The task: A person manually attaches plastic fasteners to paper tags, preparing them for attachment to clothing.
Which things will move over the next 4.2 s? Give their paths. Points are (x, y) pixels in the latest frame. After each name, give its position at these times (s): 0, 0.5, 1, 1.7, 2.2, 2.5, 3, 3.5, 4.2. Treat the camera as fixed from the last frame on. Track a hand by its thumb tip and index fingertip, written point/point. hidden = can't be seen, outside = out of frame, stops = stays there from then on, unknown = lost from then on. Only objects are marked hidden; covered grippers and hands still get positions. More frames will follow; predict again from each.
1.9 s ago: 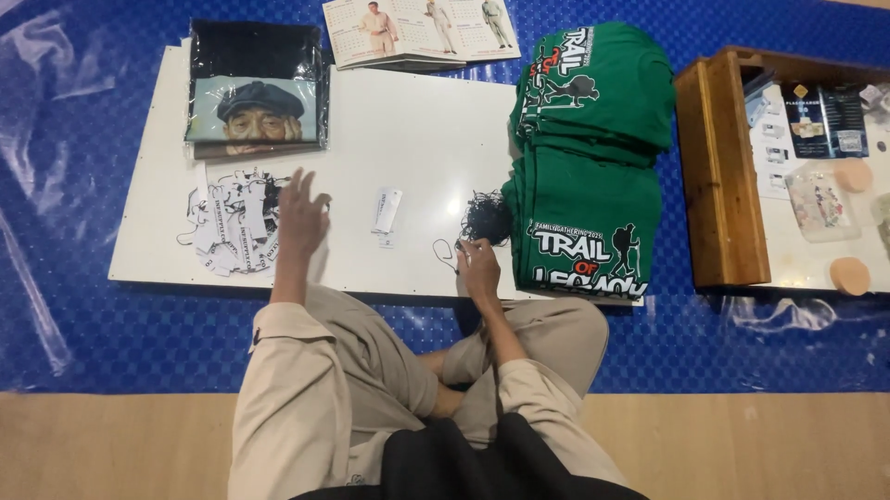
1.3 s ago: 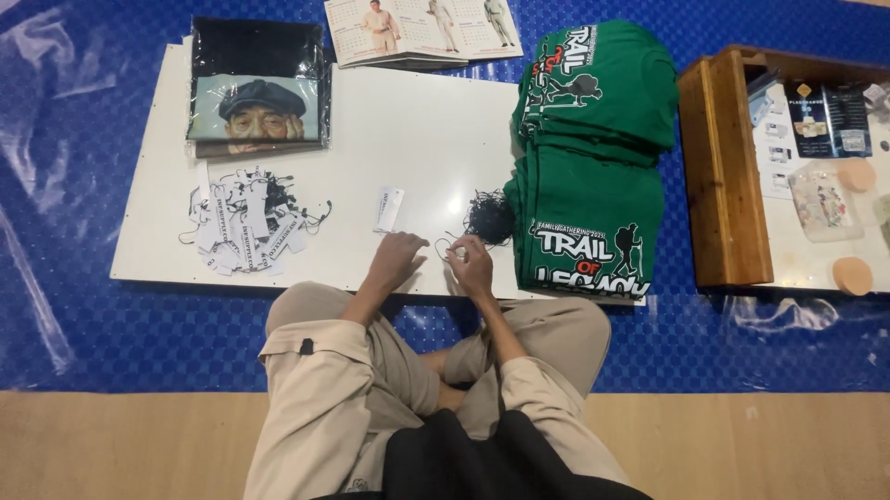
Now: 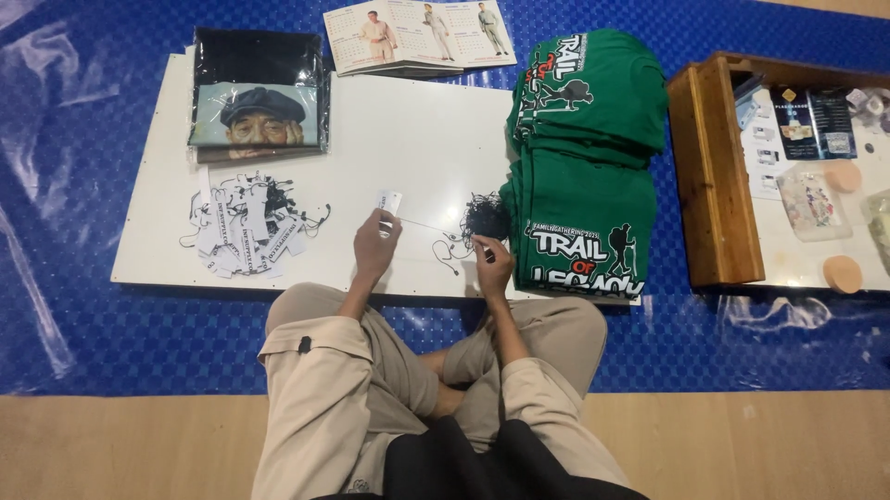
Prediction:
white paper tag: (391, 206) (388, 209) (385, 210) (436, 228) (437, 257) (432, 252) (434, 260) (440, 266) (438, 267)
black string fastener: (431, 229) (447, 233) (449, 228) (449, 228) (446, 231) (446, 232) (450, 234) stops
left hand: (398, 221)/(393, 222) (387, 223)/(374, 208) (387, 229)/(374, 225) (423, 245)/(420, 243) (438, 245)/(434, 240) (431, 239)/(431, 231) (440, 246)/(437, 239) (445, 252)/(442, 247) (445, 253)/(445, 247)
right hand: (474, 242)/(472, 238) (464, 248)/(463, 243) (460, 251)/(456, 246) (453, 251)/(450, 247) (440, 260)/(440, 258) (449, 254)/(444, 247) (457, 245)/(456, 241) (446, 251)/(446, 248) (445, 254)/(448, 252)

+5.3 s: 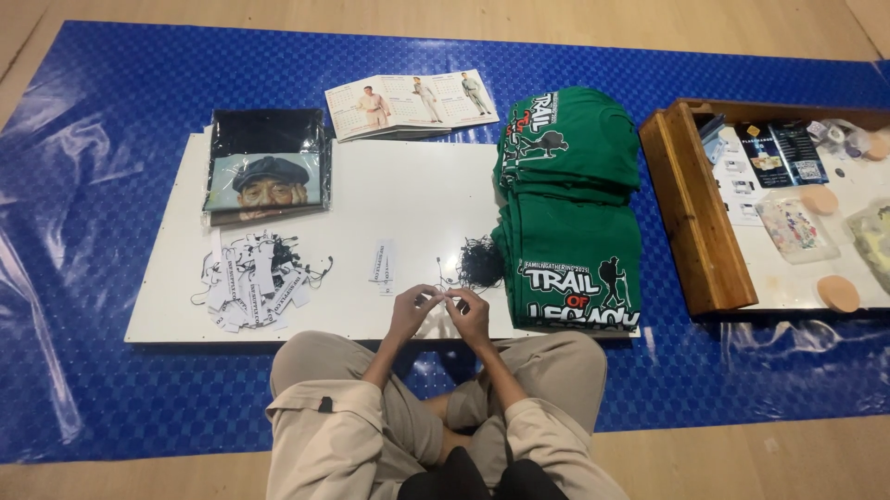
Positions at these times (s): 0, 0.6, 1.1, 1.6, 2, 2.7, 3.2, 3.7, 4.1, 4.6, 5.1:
white paper tag: (437, 306) hidden hidden hidden (467, 312) (467, 318) (451, 314) (445, 312) stops
left hand: (444, 296)/(440, 291) (407, 270)/(407, 271) (396, 266)/(397, 268) (389, 266)/(391, 266) (397, 267)/(398, 269) (430, 284)/(426, 289) (444, 292)/(441, 293) (445, 293)/(442, 284) stops
right hand: (446, 296)/(444, 294) (455, 291)/(452, 288) (461, 289)/(459, 286) (465, 289)/(465, 285) (464, 287)/(466, 283) (474, 281)/(469, 275) (461, 288)/(457, 281) (449, 296)/(451, 289) stops

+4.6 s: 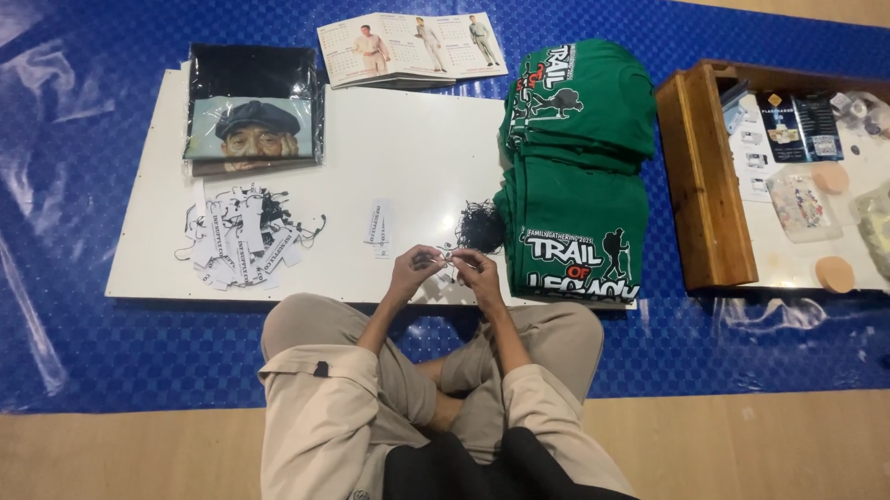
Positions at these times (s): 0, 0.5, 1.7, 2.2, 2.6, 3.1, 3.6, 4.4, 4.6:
white paper tag: (444, 279) (441, 278) (441, 279) (441, 279) (441, 281) (442, 282) (442, 284) (428, 287) (425, 289)
left hand: (448, 263)/(441, 252) (446, 262)/(441, 251) (446, 264)/(438, 255) (445, 263)/(438, 254) (446, 262)/(439, 254) (446, 263)/(439, 255) (448, 265)/(441, 256) (439, 254)/(437, 252) (432, 247)/(434, 246)
right hand: (453, 259)/(452, 250) (450, 261)/(451, 252) (448, 260)/(450, 252) (448, 260)/(449, 253) (449, 259)/(449, 251) (447, 261)/(448, 253) (445, 260)/(447, 254) (426, 281)/(429, 266) (422, 281)/(423, 277)

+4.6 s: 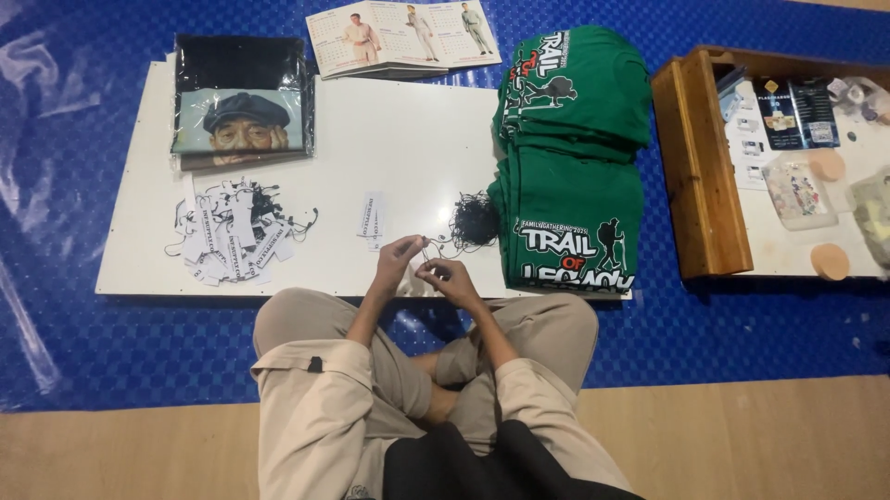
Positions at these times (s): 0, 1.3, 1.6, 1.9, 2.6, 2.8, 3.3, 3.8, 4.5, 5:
white paper tag: (417, 282) (410, 277) (409, 276) (398, 270) (190, 227) (177, 228) stops
black string fastener: (424, 254) (388, 246) (388, 245) (377, 243) hidden hidden hidden hidden hidden hidden
left hand: (424, 239)/(427, 238) (383, 222)/(387, 224) (384, 222)/(387, 226) (373, 221)/(379, 226) (250, 203)/(247, 203) (247, 204)/(239, 191) (380, 256)/(382, 243) (427, 274)/(430, 266) stops
right hand: (415, 274)/(416, 269) (417, 289)/(417, 284) (417, 288)/(417, 283) (434, 280)/(433, 264) (438, 272)/(440, 270) (439, 272)/(440, 270) (438, 263)/(435, 262) (426, 267)/(431, 265) stops

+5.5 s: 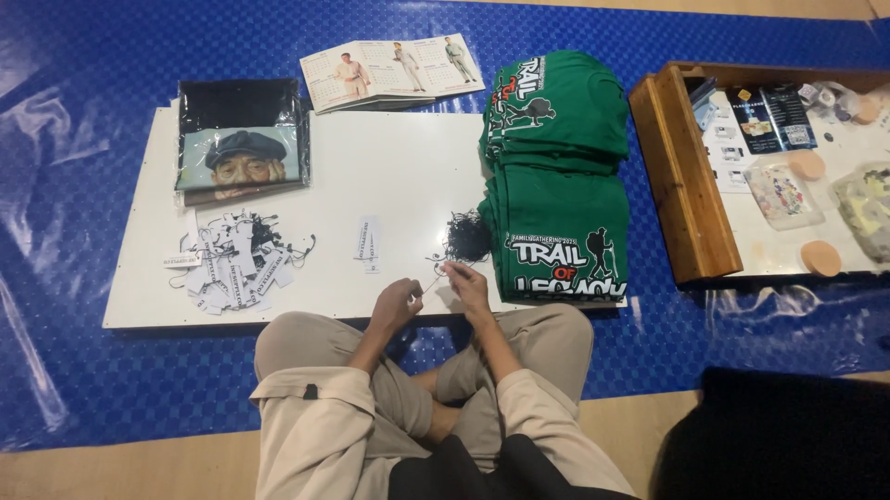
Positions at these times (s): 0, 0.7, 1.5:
left hand: (421, 298)/(421, 293) (416, 312)/(409, 304) (416, 316)/(407, 309)
right hand: (444, 266)/(446, 261) (468, 257)/(470, 249) (471, 255)/(473, 249)

